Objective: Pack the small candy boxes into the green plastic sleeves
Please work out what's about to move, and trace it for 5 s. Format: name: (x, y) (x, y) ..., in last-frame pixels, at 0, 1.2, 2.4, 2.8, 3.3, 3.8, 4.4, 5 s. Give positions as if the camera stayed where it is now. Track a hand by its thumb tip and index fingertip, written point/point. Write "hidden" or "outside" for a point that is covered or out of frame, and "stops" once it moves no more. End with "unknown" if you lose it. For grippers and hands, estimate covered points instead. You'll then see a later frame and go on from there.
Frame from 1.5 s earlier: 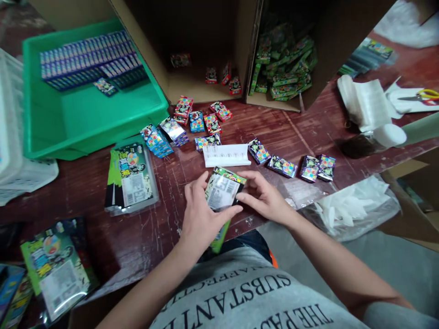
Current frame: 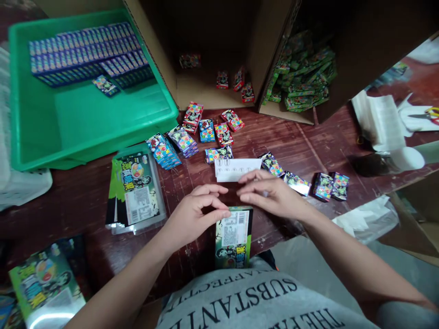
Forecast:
green plastic sleeve: (233, 239) (232, 235) (187, 243) (188, 273) (35, 327) (26, 313) stops
green plastic sleeve: (139, 187) (139, 187) (139, 187) (139, 187) (139, 187) (156, 211) (207, 235) (209, 232)
curled white label sheet: (237, 169) (227, 185) (236, 189) stops
left hand: (228, 214)/(228, 215) (223, 210)/(224, 206) (157, 265)/(138, 247) (153, 315)/(139, 297) outside (76, 280)/(78, 264) (210, 224)/(217, 205) (220, 236)/(217, 220)
right hand: (242, 196)/(236, 193) (239, 197)/(224, 167) (251, 222)/(250, 224) (210, 255)/(213, 234) outside (169, 244)/(150, 235) (214, 215)/(210, 193) (235, 238)/(225, 219)

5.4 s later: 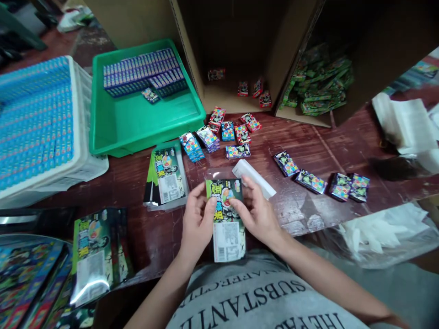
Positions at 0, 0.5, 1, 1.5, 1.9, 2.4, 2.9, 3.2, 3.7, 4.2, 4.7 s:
green plastic sleeve: (227, 220) (219, 240) (212, 240) (208, 230) (215, 209) (215, 209) (215, 209) (215, 209) (215, 209) (237, 213) (241, 220)
blue candy box: (228, 131) (228, 131) (228, 131) (228, 131) (228, 131) (226, 125) (234, 132) (265, 228) (278, 230) (282, 221) (287, 220)
dark purple candy box: (238, 152) (238, 152) (238, 152) (238, 152) (238, 152) (234, 151) (284, 154) (287, 221) (303, 234) (305, 229) (313, 227)
left hand: (217, 201)/(208, 186) (193, 208)/(190, 195) (193, 200)/(193, 202) (189, 194)/(189, 198) (201, 188)/(204, 185) (225, 141)/(227, 135) (236, 144)/(246, 119) (269, 241)/(277, 205) (229, 235)/(262, 216) (251, 236)/(256, 203) (262, 209)/(256, 204)
right hand: (233, 202)/(236, 182) (221, 203)/(212, 192) (201, 195)/(207, 197) (213, 161)/(209, 159) (218, 138)/(225, 117) (226, 151)/(246, 141) (287, 172)/(288, 130) (294, 242)/(293, 195) (298, 259)/(293, 207) (299, 249)/(300, 209) (304, 245)/(308, 203)

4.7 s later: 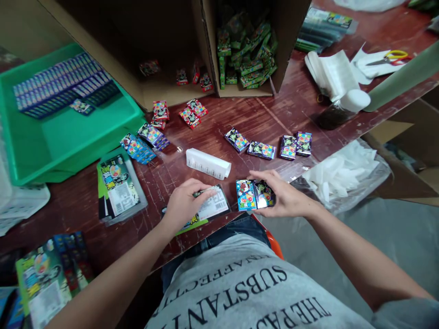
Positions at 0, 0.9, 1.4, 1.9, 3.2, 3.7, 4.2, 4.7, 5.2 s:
green plastic sleeve: (197, 208) (185, 219) (180, 223) (179, 226) (178, 217) (186, 220) (184, 224) (186, 222) (187, 213)
blue candy box: (246, 195) (228, 195) (224, 202) (222, 215) (223, 195) (224, 191) (225, 201) (223, 214) (222, 207)
dark purple candy box: (264, 194) (243, 202) (239, 208) (237, 214) (238, 201) (232, 201) (237, 209) (234, 218) (233, 210)
left hand: (213, 192)/(212, 189) (203, 231)/(193, 197) (196, 237)/(186, 202) (197, 240)/(192, 204) (194, 228)/(182, 196) (202, 227)/(188, 197) (202, 234)/(192, 202) (202, 234)/(198, 201) (203, 228)/(200, 194)
right hand: (256, 212)/(249, 173) (232, 211)/(230, 187) (228, 222)/(227, 199) (231, 230)/(218, 208) (226, 209)/(225, 184) (223, 203)/(226, 183) (226, 220)/(222, 196) (226, 230)/(218, 206) (227, 224)/(217, 200)

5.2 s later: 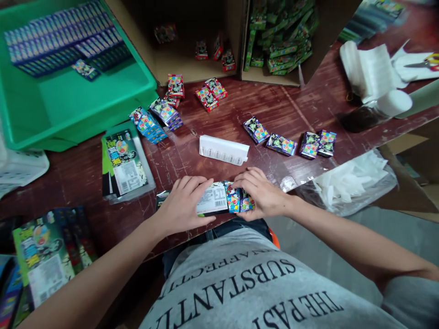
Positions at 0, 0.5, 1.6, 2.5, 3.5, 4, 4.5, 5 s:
green plastic sleeve: (197, 199) (195, 201) (205, 200) (205, 200) (207, 196) (201, 198) (207, 204) (207, 198)
red candy box: (206, 99) (206, 99) (206, 99) (261, 183) (264, 193) (246, 180) (248, 199) hidden
green candy box: hidden hidden hidden (282, 174) (284, 189) (263, 179) (267, 197) (243, 186)
left hand: (213, 216)/(213, 181) (212, 219)/(215, 183) (211, 140)/(207, 117) (268, 175)/(268, 161) (223, 218)/(223, 171) (210, 210)/(212, 180) (216, 216)/(219, 184) (217, 211)/(216, 181)
right hand: (240, 215)/(232, 189) (243, 217)/(232, 189) (265, 118)/(269, 94) (280, 164)/(281, 153) (274, 209)/(263, 165) (255, 195)/(246, 159) (257, 215)/(243, 178) (257, 201)/(247, 175)

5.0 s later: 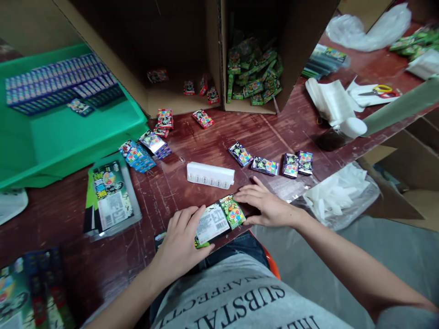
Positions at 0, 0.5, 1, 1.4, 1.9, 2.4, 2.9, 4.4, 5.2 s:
green plastic sleeve: (198, 227) (200, 231) (209, 216) (215, 234) (214, 225) (214, 223) (210, 206) stops
curled white label sheet: (211, 175) (211, 175) (211, 175) (211, 175) (211, 175) (211, 175) (209, 174) (209, 157) (194, 135)
green candy box: (233, 212) (236, 210) (218, 191) hidden hidden hidden hidden hidden hidden
left hand: (207, 241)/(206, 209) (206, 245)/(203, 210) (218, 230)/(192, 189) (205, 219)/(200, 199) (201, 199)/(200, 188) (207, 192)/(207, 194) (198, 187)/(197, 176) (198, 136)/(195, 142) (204, 183)/(208, 180)
right hand: (247, 227)/(235, 201) (250, 227)/(236, 198) (233, 220)/(228, 189) (224, 209)/(219, 198) (227, 198)/(223, 186) (221, 188)/(224, 190) (222, 174)/(220, 162) (228, 129)/(226, 132) (217, 171)/(215, 145)

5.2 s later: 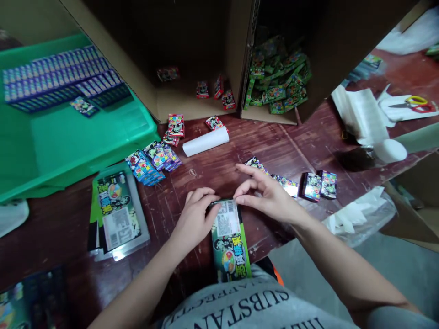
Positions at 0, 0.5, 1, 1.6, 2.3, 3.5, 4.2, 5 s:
green plastic sleeve: (230, 241) (234, 265) (201, 282) (156, 305) outside outside outside outside
green plastic sleeve: (117, 210) (117, 210) (117, 210) (117, 210) (117, 210) (117, 210) (121, 231) (205, 266)
left hand: (220, 206)/(223, 200) (226, 224)/(226, 215) unknown
right hand: (240, 200)/(236, 166) (235, 224)/(235, 189) (283, 228)/(284, 198) (196, 264)/(203, 219) (164, 309)/(153, 253) outside (141, 282)/(133, 276) (223, 247)/(231, 240)

